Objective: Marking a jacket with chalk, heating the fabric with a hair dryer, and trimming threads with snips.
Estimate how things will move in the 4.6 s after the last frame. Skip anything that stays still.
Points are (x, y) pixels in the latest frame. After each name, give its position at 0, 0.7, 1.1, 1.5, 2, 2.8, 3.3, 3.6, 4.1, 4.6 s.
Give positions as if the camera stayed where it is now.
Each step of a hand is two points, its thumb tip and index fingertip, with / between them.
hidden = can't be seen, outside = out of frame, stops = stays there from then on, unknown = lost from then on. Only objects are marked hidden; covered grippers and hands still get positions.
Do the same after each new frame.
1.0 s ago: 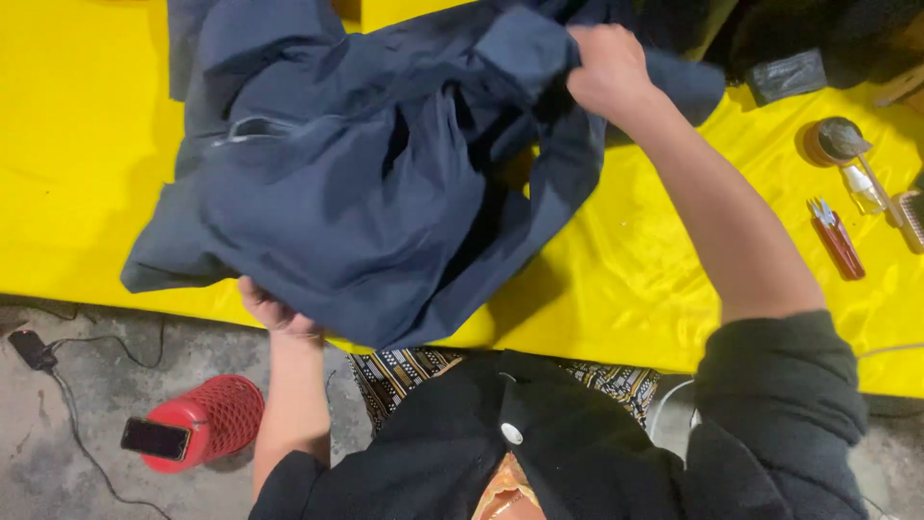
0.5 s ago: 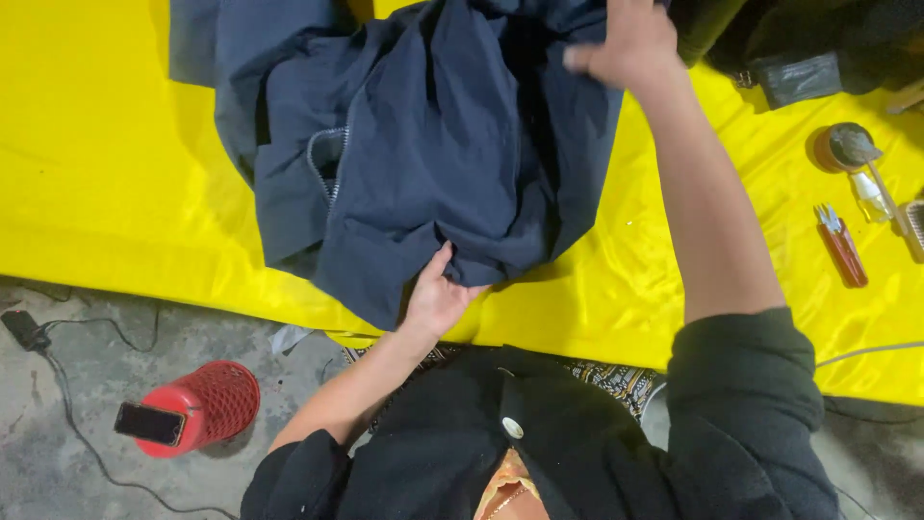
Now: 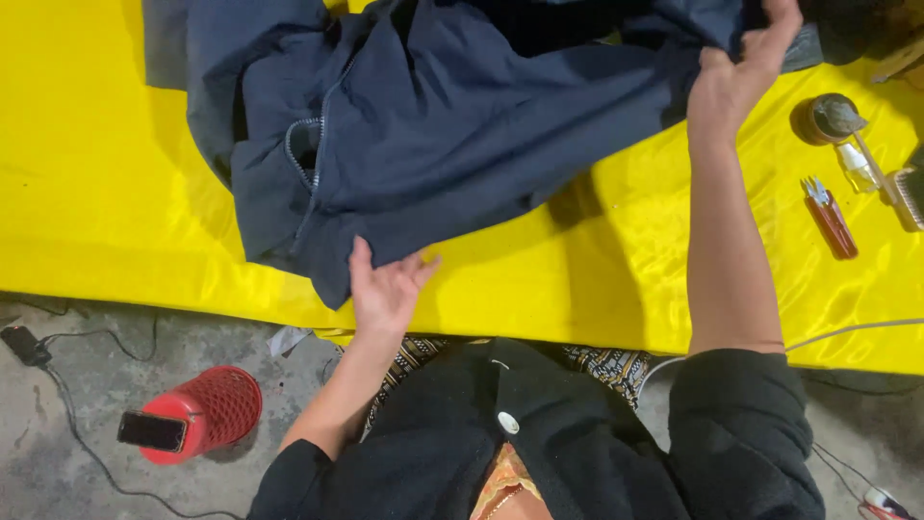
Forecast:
navy blue jacket: (411, 130) (437, 138) (432, 135) (430, 134) (426, 133) (442, 141) (443, 146) (442, 148) (437, 153) (435, 140)
left hand: (358, 238)/(387, 215) (509, 178)/(508, 97) (494, 184)/(486, 93) (503, 134)/(487, 73) (504, 258)/(516, 203) (409, 313)/(378, 275) (391, 297)/(398, 302) (470, 283)/(475, 253) (487, 185)/(495, 154) (512, 6)/outside
right hand: (710, 55)/outside (593, 110)/(613, 109) (505, 137)/(528, 149) (479, 290)/(459, 241) (592, 205)/(580, 189) (558, 94)/(584, 82) (550, 161)/(564, 128) (507, 223)/(495, 177) (516, 207)/(519, 190) (641, 91)/(640, 40)

